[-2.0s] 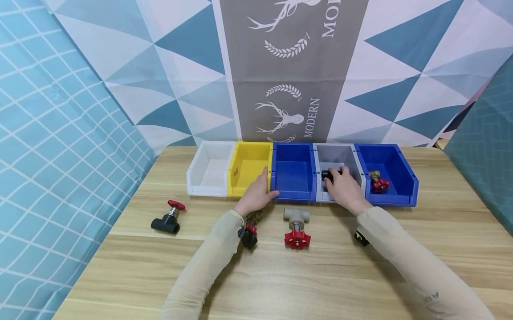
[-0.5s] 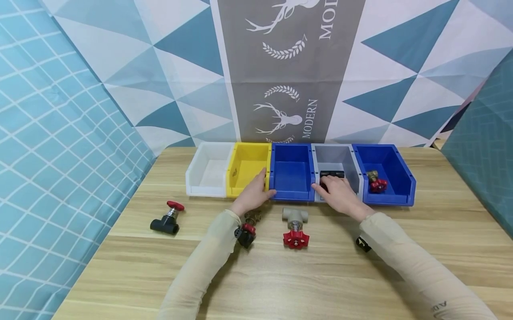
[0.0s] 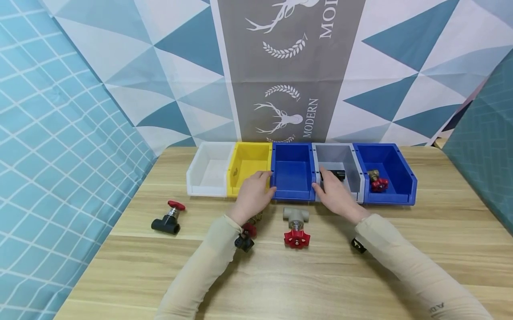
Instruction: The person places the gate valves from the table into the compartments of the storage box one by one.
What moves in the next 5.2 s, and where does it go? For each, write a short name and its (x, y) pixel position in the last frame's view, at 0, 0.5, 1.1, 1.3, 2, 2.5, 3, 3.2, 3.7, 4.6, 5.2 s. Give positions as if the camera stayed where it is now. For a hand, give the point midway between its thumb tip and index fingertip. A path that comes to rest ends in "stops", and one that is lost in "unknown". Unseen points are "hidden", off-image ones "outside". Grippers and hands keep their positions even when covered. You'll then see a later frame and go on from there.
gray gate valve with red handwheel: (297, 227) (297, 227) (297, 225) (297, 225) (297, 226) (297, 224) (294, 219) (292, 214) (291, 202) (290, 190) (290, 188)
left hand: (270, 180) (298, 214) (307, 241) (306, 244) (303, 246) (301, 241) (298, 233) (297, 228) (296, 217) (297, 206) (295, 199)

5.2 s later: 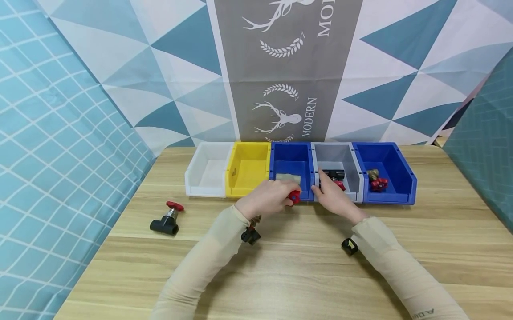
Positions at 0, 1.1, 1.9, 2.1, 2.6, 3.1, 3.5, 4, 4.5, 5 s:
gray gate valve with red handwheel: (289, 188) (289, 182) (289, 177) stops
left hand: (293, 200) (293, 189) (294, 183) (296, 182) (295, 183) (295, 182) (295, 183) stops

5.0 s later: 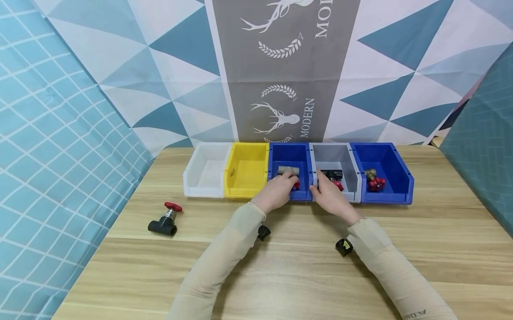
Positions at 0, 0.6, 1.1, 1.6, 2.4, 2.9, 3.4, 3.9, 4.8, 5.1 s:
left hand: (291, 185) (289, 186) (284, 191) (277, 198) (260, 205) (256, 213) (255, 224) (251, 227) stops

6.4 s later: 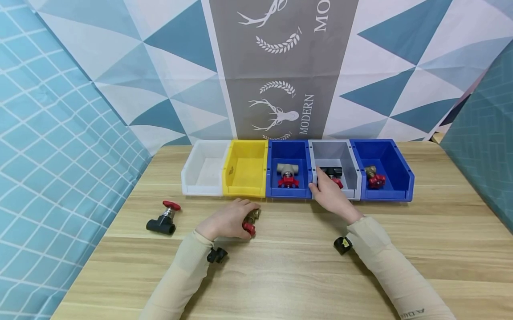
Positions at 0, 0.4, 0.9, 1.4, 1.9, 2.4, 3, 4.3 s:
brass gate valve with red handwheel: (251, 220) (252, 217) (251, 208) (252, 197) (251, 182) (251, 175) stops
left hand: (251, 224) (254, 219) (253, 209) (252, 197) (250, 182) (250, 175) stops

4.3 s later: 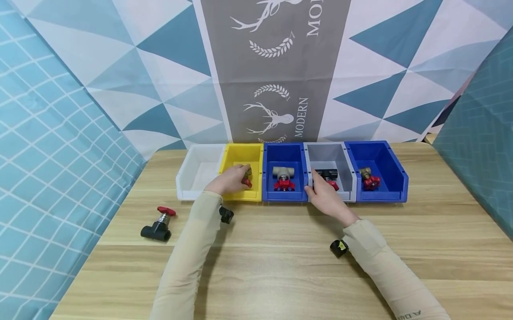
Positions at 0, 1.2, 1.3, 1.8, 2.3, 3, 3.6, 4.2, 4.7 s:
left hand: (246, 177) (247, 178) (247, 178) (248, 178) (246, 177) (243, 177) (229, 174) (210, 180) (200, 199)

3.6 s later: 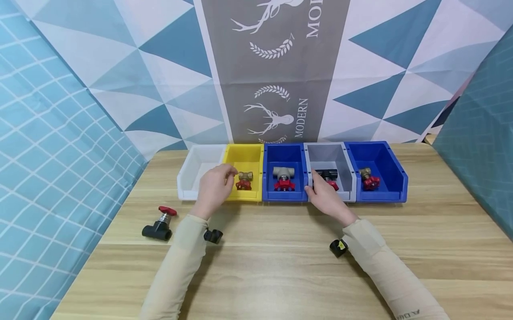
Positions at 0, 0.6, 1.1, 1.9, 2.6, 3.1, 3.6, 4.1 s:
left hand: (229, 173) (210, 180) (201, 199) (173, 214) (161, 224) (166, 229) stops

